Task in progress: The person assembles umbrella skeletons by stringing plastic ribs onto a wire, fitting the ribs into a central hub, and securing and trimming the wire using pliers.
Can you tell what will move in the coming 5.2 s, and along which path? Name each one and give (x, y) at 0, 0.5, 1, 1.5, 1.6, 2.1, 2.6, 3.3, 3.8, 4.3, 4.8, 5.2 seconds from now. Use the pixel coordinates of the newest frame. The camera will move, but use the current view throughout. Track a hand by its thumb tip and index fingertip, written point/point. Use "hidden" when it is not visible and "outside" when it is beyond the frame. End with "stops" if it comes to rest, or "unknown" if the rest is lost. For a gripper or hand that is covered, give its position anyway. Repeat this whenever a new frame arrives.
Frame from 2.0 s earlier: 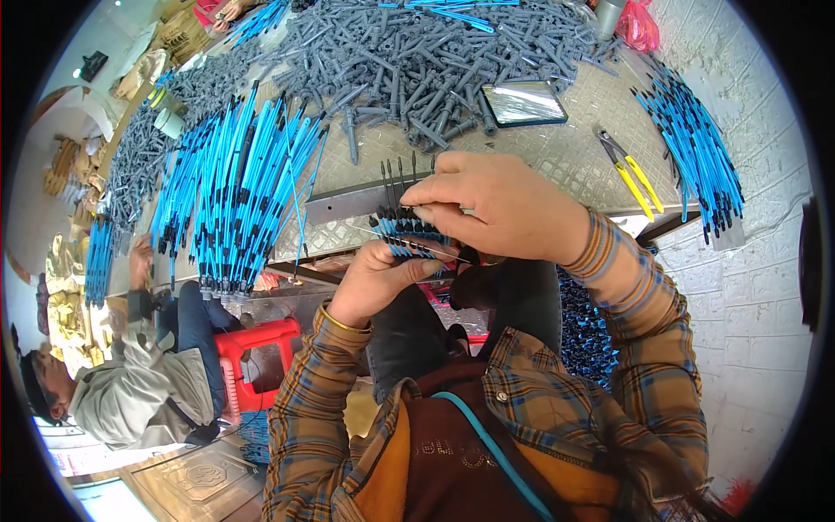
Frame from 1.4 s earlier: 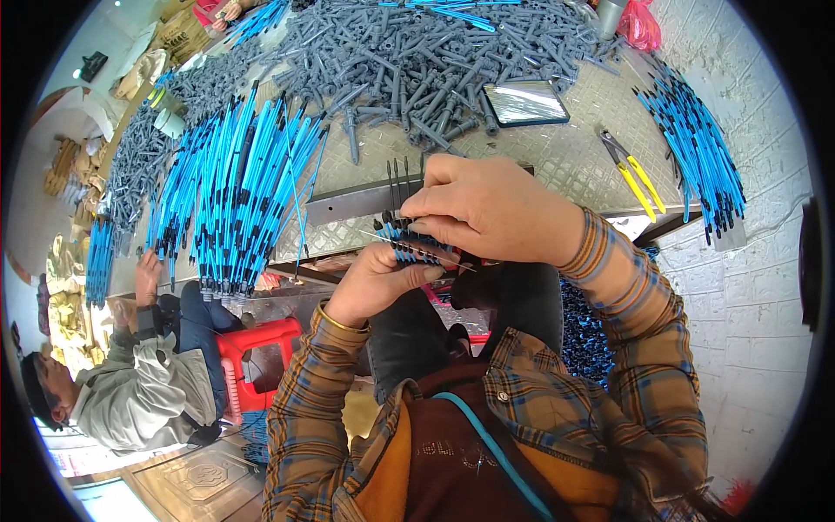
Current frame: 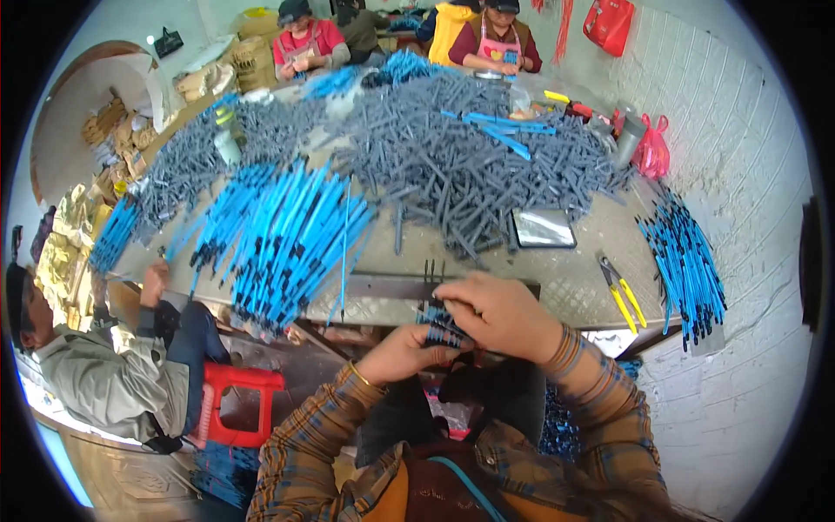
bundle of blue and black umbrella ribs strung on wire: (441, 326) (440, 324) (441, 310) (441, 313) (439, 308) (441, 312) (449, 313) (460, 310) (460, 304) stops
left hand: (454, 351)/(466, 342) (456, 349)/(466, 344) (456, 335)/(466, 329) (456, 337)/(466, 330) (456, 336)/(467, 329) (459, 337)/(470, 331) (461, 339)/(474, 331) (467, 340)/(479, 332) (468, 337)/(479, 328) stops
right hand: (456, 304)/(447, 290) (441, 302)/(439, 292) (431, 273)/(432, 269) (476, 288)/(480, 285) (475, 288)/(480, 285) (483, 291)/(486, 285) (550, 229)/(550, 225) (552, 227)/(553, 224) (555, 224)/(558, 222) (557, 222)/(557, 221) (557, 216)/(557, 213) (574, 227)/(573, 228)

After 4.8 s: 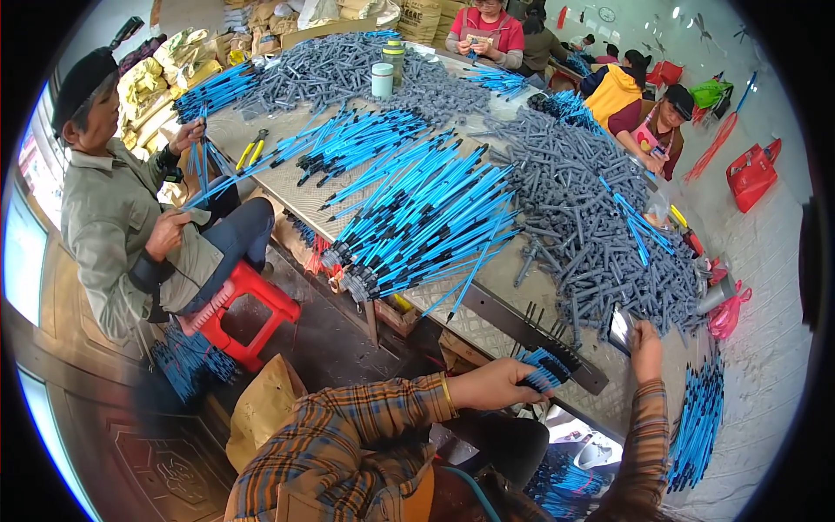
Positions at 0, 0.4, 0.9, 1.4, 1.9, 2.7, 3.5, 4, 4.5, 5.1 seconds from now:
bundle of blue and black umbrella ribs strung on wire: (544, 368) (543, 366) (540, 365) (540, 364) (539, 364) (538, 365) (542, 367) (542, 366) (542, 366) (527, 364)
thin metal wire: hidden (646, 347) (653, 384) stops
right hand: (638, 332)/(639, 330) (648, 351)/(646, 351) (652, 385)/(647, 388) stops

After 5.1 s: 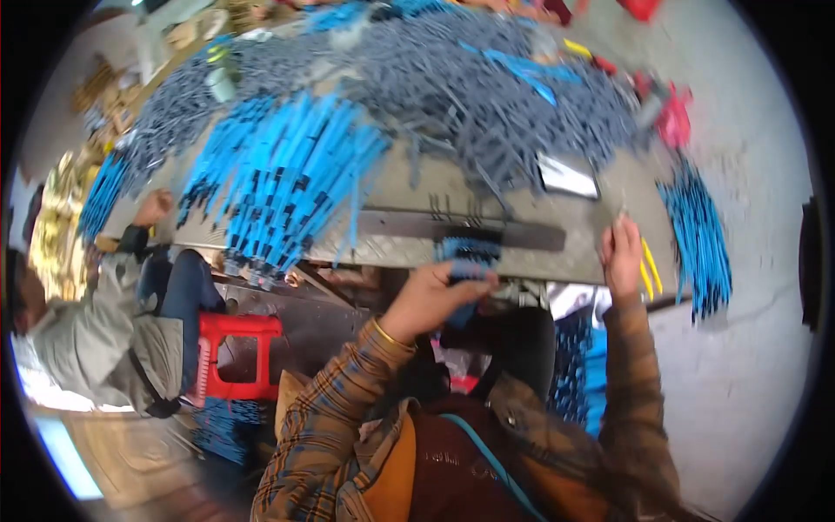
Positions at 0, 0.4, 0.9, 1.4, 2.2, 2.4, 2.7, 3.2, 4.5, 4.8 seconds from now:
bundle of blue and black umbrella ribs strung on wire: (466, 261) (469, 259) (466, 264) (463, 267) (464, 262) (463, 262) (464, 260) (463, 260) (433, 260) (430, 257)
thin metal wire: (622, 218) (620, 216) (558, 223) (478, 235) (465, 236) (464, 236) (464, 236) (464, 237) (438, 228) (435, 229)
left hand: (484, 288)/(490, 282) (482, 280)/(491, 274) (479, 291)/(488, 285) (479, 291)/(485, 282) (480, 292)/(486, 282) (480, 292)/(487, 284) (481, 293)/(490, 283) (480, 292)/(489, 284) (445, 289)/(460, 282) (442, 290)/(458, 283)
right hand: (618, 222)/(612, 224) (617, 220)/(612, 223) (594, 227)/(593, 221) (545, 239)/(534, 224) (531, 230)/(520, 219) (525, 225)/(515, 215) (511, 219)/(499, 211) (500, 218)/(492, 211) (451, 207)/(444, 202) (440, 204)/(434, 199)

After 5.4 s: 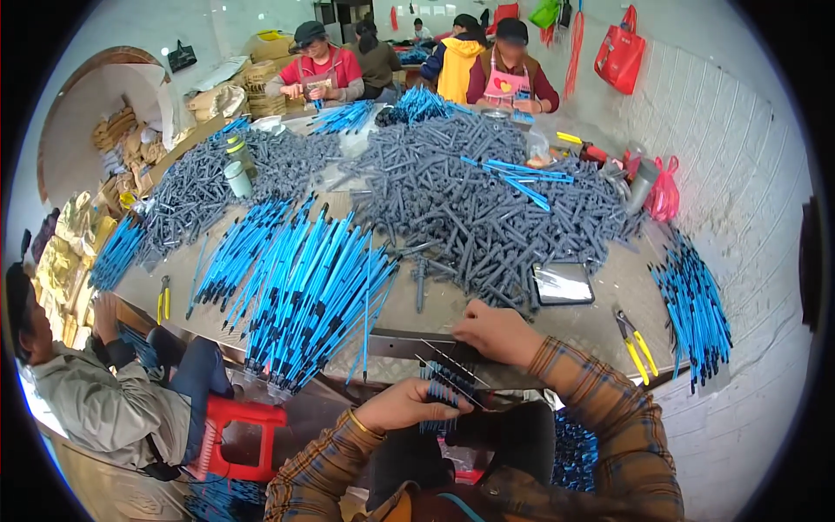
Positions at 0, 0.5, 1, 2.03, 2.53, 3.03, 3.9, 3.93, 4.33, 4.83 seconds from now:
bundle of blue and black umbrella ribs strung on wire: (444, 391) (455, 406) (438, 493) (455, 449) (446, 435) (442, 431) (455, 438) (455, 437) (445, 441) (438, 441)
thin metal wire: (454, 363) (461, 403) hidden hidden hidden hidden hidden hidden hidden hidden
gray plastic umbrella hub: hidden hidden hidden hidden hidden hidden (469, 246) (471, 246) (460, 225) (411, 406)
left hand: (453, 417)/(466, 408) (454, 432)/(467, 424) outside (466, 447)/(467, 435) (418, 417)/(420, 410) (415, 414)/(417, 410) (468, 252)/(470, 242) (470, 252)/(470, 243) (464, 233)/(461, 227) (393, 395)/(400, 383)
right hand: (467, 340)/(466, 332) (488, 357)/(466, 346) (466, 487)/(445, 477) (435, 460)/(438, 447) (433, 441)/(427, 443) (429, 443)/(425, 447) (445, 443)/(438, 448) (444, 443)/(437, 448) (433, 451)/(427, 449) (426, 452)/(421, 452)

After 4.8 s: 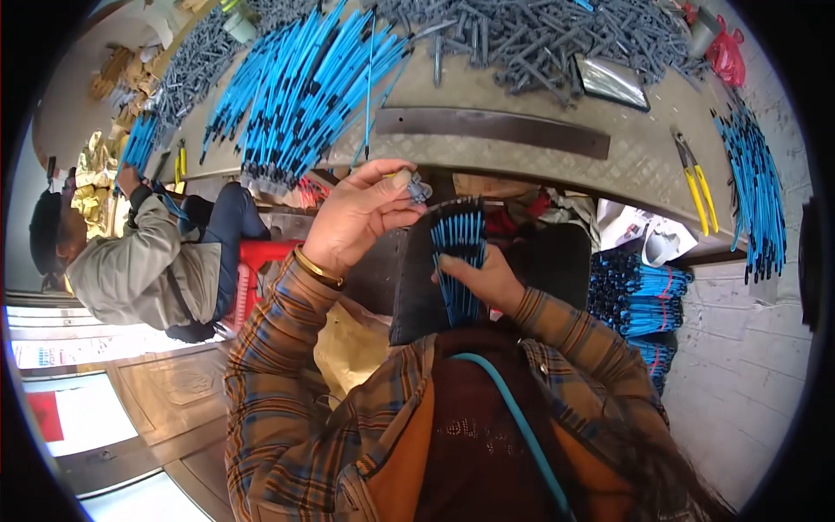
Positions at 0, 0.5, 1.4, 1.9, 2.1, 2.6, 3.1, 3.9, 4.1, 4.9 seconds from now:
gray plastic umbrella hub: (417, 191) (412, 204) (416, 191) (420, 191) (420, 192) (427, 204) (433, 199) (433, 210) (437, 208) (440, 193)
left hand: (394, 174)/(405, 162) (408, 191)/(416, 181) (421, 218)/(427, 178) (423, 214)/(432, 178) (423, 213)/(433, 178) (427, 223)/(440, 188) (435, 223)/(435, 187) (427, 233)/(440, 199) (432, 226)/(444, 200) (445, 217)/(449, 187)
right hand: (443, 261)/(439, 262) (439, 261)/(436, 260) (437, 260)/(435, 260) (437, 261)/(435, 262) (436, 260)/(436, 262) (447, 253)/(433, 266) (449, 245)/(435, 262) (450, 251)/(432, 272) (453, 250)/(435, 271) (461, 247)/(464, 232)

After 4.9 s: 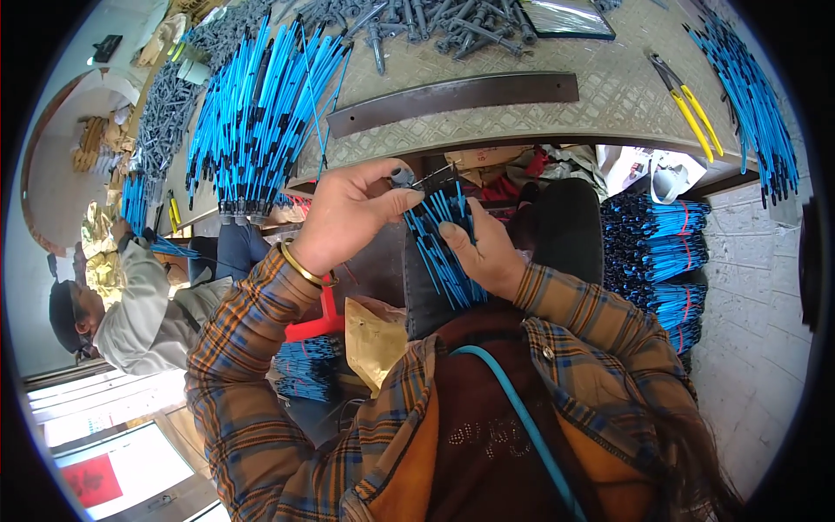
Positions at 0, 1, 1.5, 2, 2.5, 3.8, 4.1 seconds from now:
bundle of blue and black umbrella ribs strung on wire: (440, 228) (453, 225) (449, 227) (436, 224) (440, 223) (438, 256) (448, 262)
gray plastic umbrella hub: (403, 177) (417, 169) (419, 181) (399, 170) (404, 176) (400, 197) (406, 206)
left hand: (413, 201)/(412, 169) (426, 193)/(435, 163) (429, 202)/(444, 178) (408, 188)/(422, 157) (426, 188)/(426, 168) (436, 200)/(430, 193) (440, 202)/(434, 200)
right hand: (442, 226)/(447, 209) (453, 224)/(450, 205) (449, 230)/(449, 241) (441, 218)/(449, 213) (439, 217)/(448, 229) (440, 240)/(445, 222) (446, 250)/(457, 237)

